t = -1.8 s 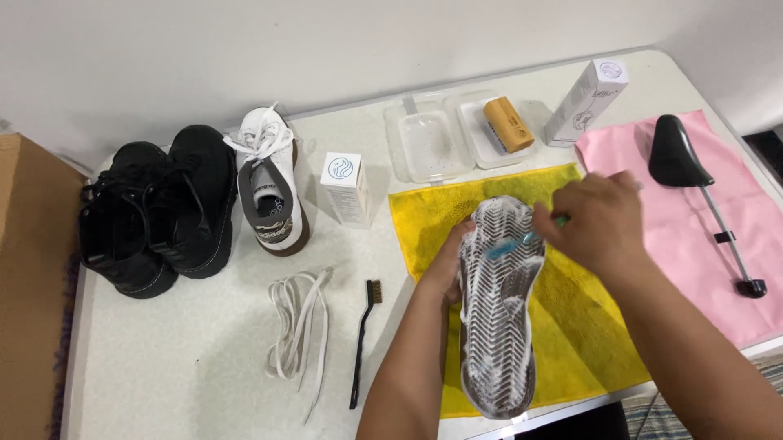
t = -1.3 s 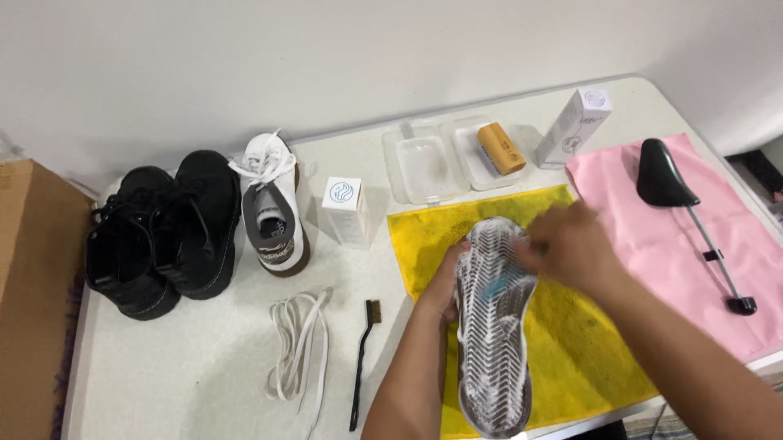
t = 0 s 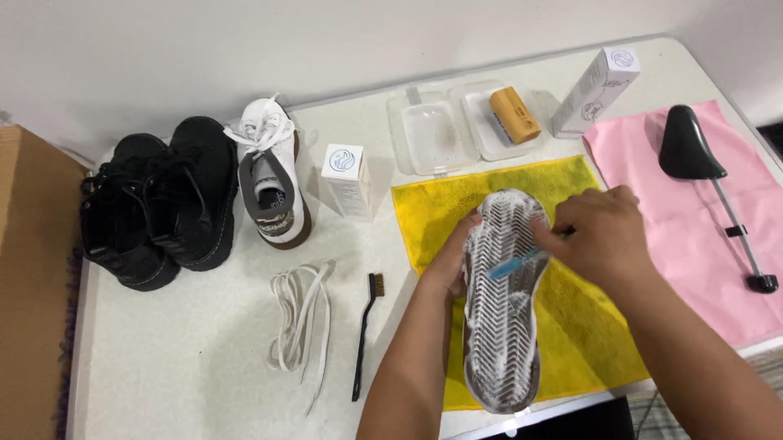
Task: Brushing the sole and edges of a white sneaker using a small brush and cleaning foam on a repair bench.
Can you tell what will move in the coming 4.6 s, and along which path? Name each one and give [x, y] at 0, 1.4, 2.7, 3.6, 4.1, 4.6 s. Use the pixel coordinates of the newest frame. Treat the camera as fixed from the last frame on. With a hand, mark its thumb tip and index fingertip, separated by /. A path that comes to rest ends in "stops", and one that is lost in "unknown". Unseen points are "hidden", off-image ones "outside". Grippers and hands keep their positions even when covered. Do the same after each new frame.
blue toothbrush: [536, 255] [556, 266] [557, 211] [537, 220] [595, 228] [578, 243]
left hand: [482, 213]/[501, 210] [478, 214]/[485, 214] [475, 216]/[492, 228] [476, 221]/[485, 222] [478, 216]/[494, 228] [475, 216]/[483, 213]
right hand: [533, 220]/[565, 239] [559, 233]/[591, 250] [571, 180]/[593, 209] [541, 195]/[567, 212] [605, 203]/[615, 223] [599, 226]/[571, 230]

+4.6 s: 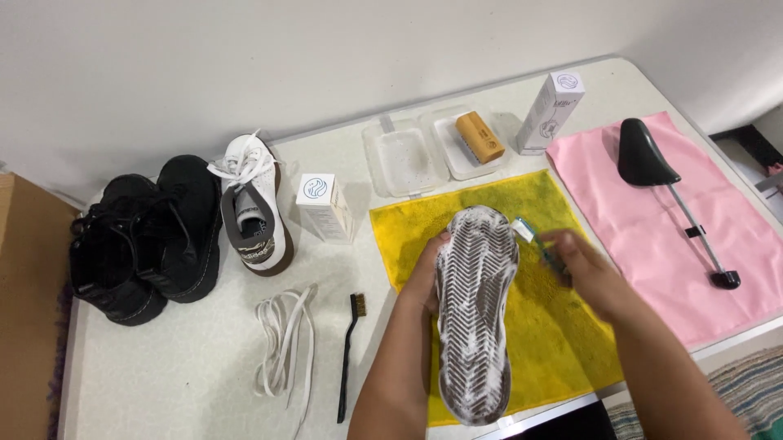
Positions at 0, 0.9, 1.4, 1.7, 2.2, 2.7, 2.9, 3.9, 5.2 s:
blue toothbrush: [546, 253] [504, 206] [537, 267] [538, 255] [535, 302] [509, 367] [527, 281] [533, 242] [513, 252]
left hand: [449, 234]/[459, 231] [453, 236]/[464, 221] [452, 232]/[469, 225] [453, 235]/[469, 226] [451, 232]/[473, 232] [453, 234]/[465, 232] [454, 234]/[472, 228] stops
right hand: [561, 235]/[540, 241] [516, 202]/[508, 203] [562, 269]/[545, 270] [562, 266]/[551, 264] [557, 307]/[537, 300] [524, 365]/[512, 358] [546, 282]/[533, 280] [551, 246]/[542, 240] [528, 252]/[532, 251]

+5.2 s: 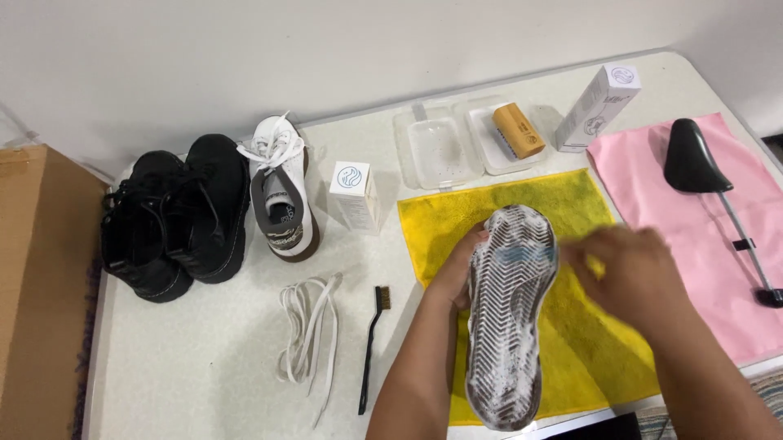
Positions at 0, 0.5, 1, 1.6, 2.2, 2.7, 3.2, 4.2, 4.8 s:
blue toothbrush: [551, 252] [548, 253] [558, 275] [556, 323] [546, 368] [574, 276] [567, 264] [547, 287] [555, 230]
right hand: [567, 253]/[571, 253] [555, 253]/[568, 264] [572, 282]/[579, 280] [574, 334]/[570, 314] [563, 372]/[561, 375] [588, 288]/[595, 286] [575, 270]/[593, 271] [559, 295]/[564, 291] [567, 235]/[575, 236]

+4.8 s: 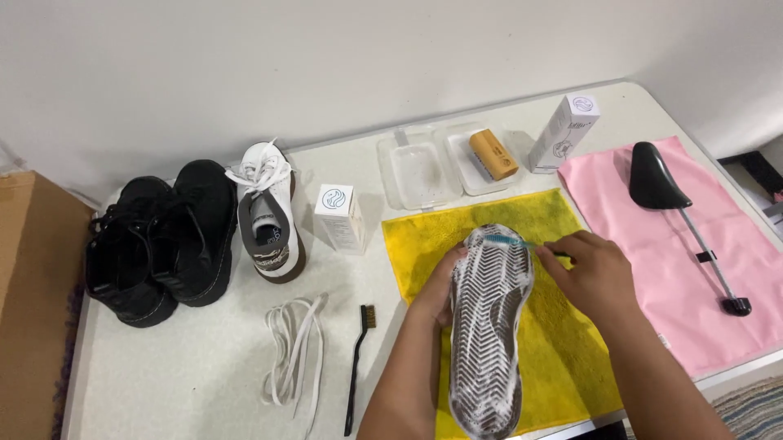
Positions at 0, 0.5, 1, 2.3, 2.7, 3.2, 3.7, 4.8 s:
blue toothbrush: [531, 246] [506, 345] [501, 311] [541, 261] [550, 305] [552, 267] [538, 273] [520, 303]
right hand: [542, 250]/[549, 250] [518, 352]/[521, 341] [509, 314]/[518, 311] [547, 266]/[557, 264] [561, 314]/[568, 310] [563, 277]/[571, 277] [547, 281]/[557, 281] [531, 313]/[530, 308]

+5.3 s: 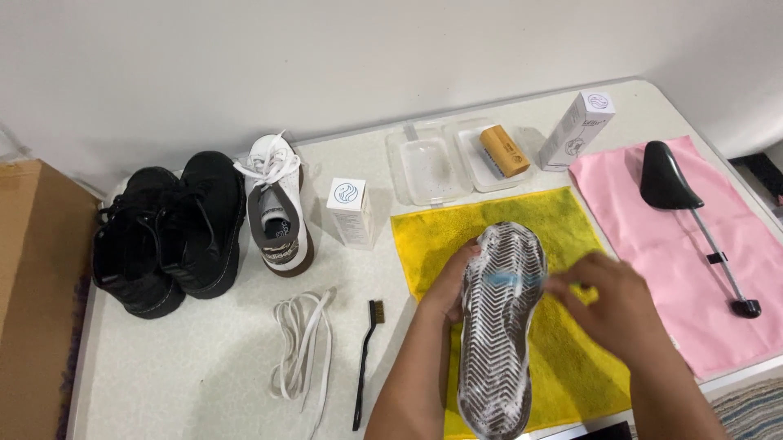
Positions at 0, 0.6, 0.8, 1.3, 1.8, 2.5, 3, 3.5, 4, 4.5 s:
blue toothbrush: [535, 281] [551, 280] [541, 377] [545, 335] [552, 282] [524, 332] [549, 341] [557, 301] [549, 334] [543, 374]
right hand: [546, 289]/[549, 284] [562, 288]/[567, 289] [560, 380]/[556, 371] [572, 338]/[569, 344] [571, 290]/[574, 286] [547, 335]/[550, 335] [553, 332]/[566, 333] [569, 269]/[600, 303] [559, 292]/[588, 316] [545, 335]/[591, 355]

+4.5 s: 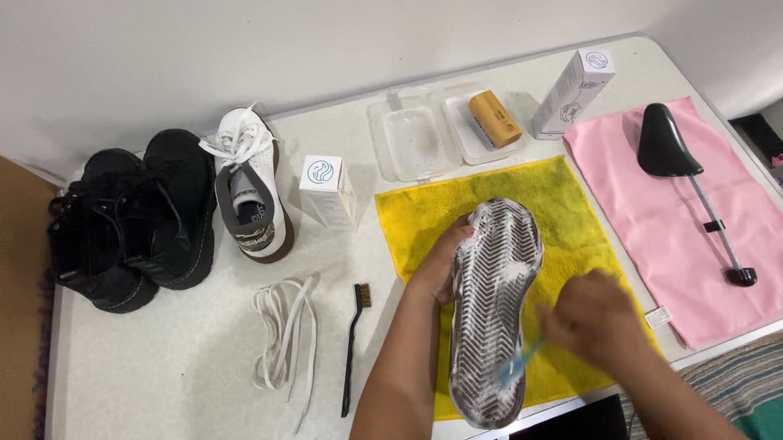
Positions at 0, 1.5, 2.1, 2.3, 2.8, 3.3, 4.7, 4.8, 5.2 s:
blue toothbrush: [533, 350] [502, 342] [525, 250] [505, 297] [523, 229] [505, 287] [533, 278] [502, 364] [501, 374]
right hand: [535, 311]/[581, 329] [516, 314]/[551, 330] [542, 216]/[563, 248] [510, 261]/[544, 282] [542, 193]/[560, 228] [505, 259]/[531, 276] [551, 261]/[579, 282] [506, 329]/[541, 351] [505, 336]/[543, 357]

